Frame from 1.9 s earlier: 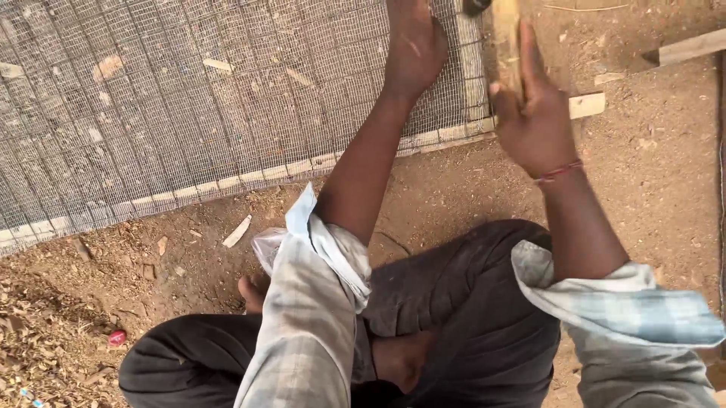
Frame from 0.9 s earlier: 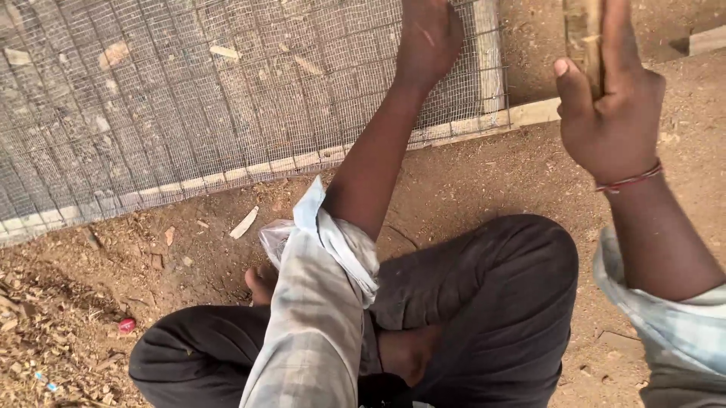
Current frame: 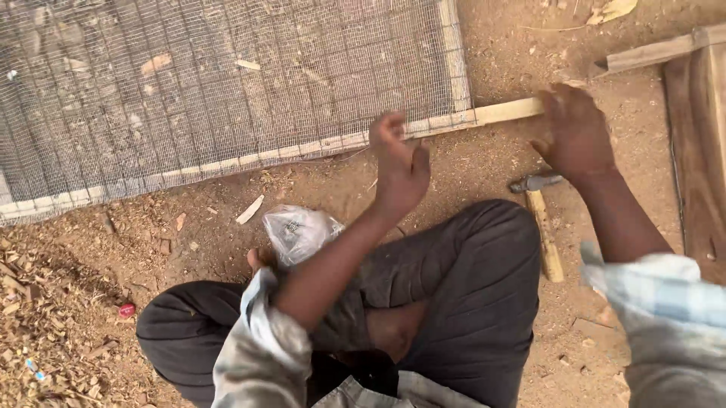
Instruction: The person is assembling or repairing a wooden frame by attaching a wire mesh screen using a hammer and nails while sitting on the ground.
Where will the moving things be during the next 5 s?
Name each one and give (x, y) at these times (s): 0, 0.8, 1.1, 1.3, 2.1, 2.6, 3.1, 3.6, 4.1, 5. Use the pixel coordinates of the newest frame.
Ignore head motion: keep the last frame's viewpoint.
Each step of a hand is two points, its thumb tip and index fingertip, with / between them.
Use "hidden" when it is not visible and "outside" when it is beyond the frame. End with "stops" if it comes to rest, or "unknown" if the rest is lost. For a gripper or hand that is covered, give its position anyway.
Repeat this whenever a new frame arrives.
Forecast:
wooden frame with wire mesh: (221, 74) (90, 281) (81, 288) (103, 255) (155, 200) (292, 216) (639, 256) (382, 303) (302, 175) (249, 220)
hammer with wooden handle: (542, 224) (542, 224) (542, 224) (542, 224) (542, 224) (542, 224) (542, 224) (542, 224) (542, 224) (587, 237)
left hand: (424, 140)/(400, 114) outside/(416, 345) outside outside unknown
right hand: (534, 144)/(544, 100) outside/(381, 391) (366, 352)/(347, 287) outside (447, 46)/(469, 45) unknown

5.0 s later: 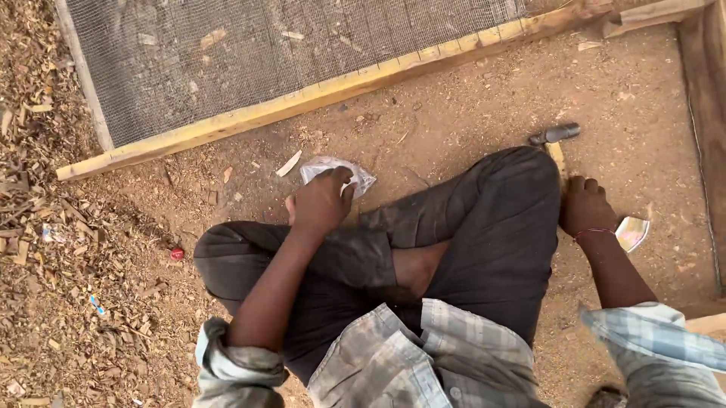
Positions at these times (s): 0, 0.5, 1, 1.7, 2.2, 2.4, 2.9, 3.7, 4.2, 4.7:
hammer with wooden handle: (557, 161) (615, 65) (537, 27) (528, 37) (483, 39) (483, 43) (487, 51) (499, 53) (496, 43) (484, 45)
left hand: (349, 183)/(343, 174) (329, 184)/(328, 185) (328, 177)/(328, 179) (330, 173)/(329, 175) (334, 175)/(329, 176) (330, 178)/(329, 177) (335, 184)/(335, 183) (384, 87)/(385, 87) (373, 58)/(376, 64) (373, 64)/(373, 69)
right hand: (560, 198)/(576, 183) (579, 91)/(586, 91) (519, 62)/(532, 55) (502, 71)/(512, 74) (465, 77)/(473, 79) (463, 77)/(472, 78) (465, 78)/(473, 81) (474, 78)/(481, 82) (473, 78)/(480, 80) (465, 79)/(476, 82)

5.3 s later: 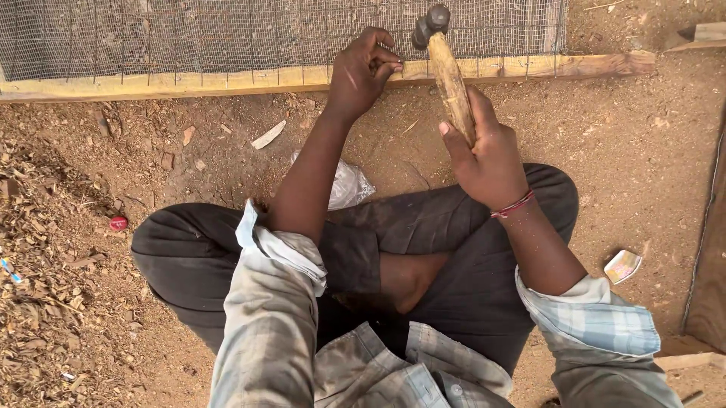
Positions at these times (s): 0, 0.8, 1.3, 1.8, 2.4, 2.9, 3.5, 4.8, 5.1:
hammer with wooden handle: (449, 79) (423, 95) (430, 95) (436, 97) (450, 58) (463, 48) (494, 66) (478, 103) (474, 106)
left hand: (393, 57)/(391, 48) (393, 62)/(378, 42) (369, 61)/(362, 22) (362, 65)/(360, 30) (359, 65)/(360, 34) (365, 61)/(358, 29) (365, 62)/(362, 32) (335, 170)/(333, 170) (340, 176)/(339, 177)
right hand: (443, 126)/(461, 89) (432, 127)/(448, 74) (447, 114)/(468, 59) (445, 124)/(460, 74) (443, 119)/(458, 61) (463, 99)/(472, 36) (456, 114)/(477, 64) (478, 119)/(481, 81) (473, 119)/(476, 85)

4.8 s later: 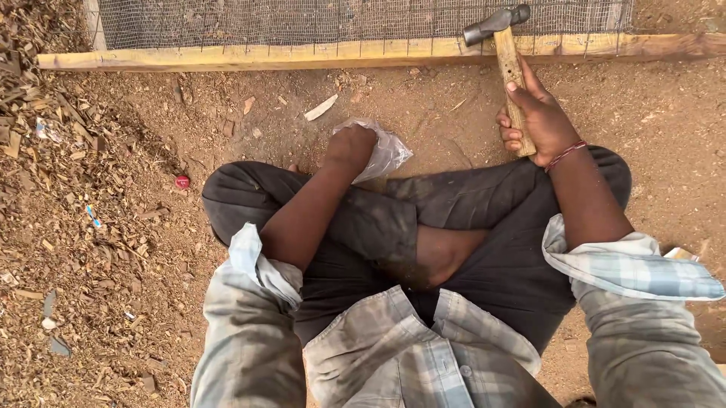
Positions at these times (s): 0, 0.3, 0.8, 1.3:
left hand: (367, 143)/(366, 144) (371, 149)/(370, 150) (370, 148)/(371, 147) (319, 30)/(323, 27)

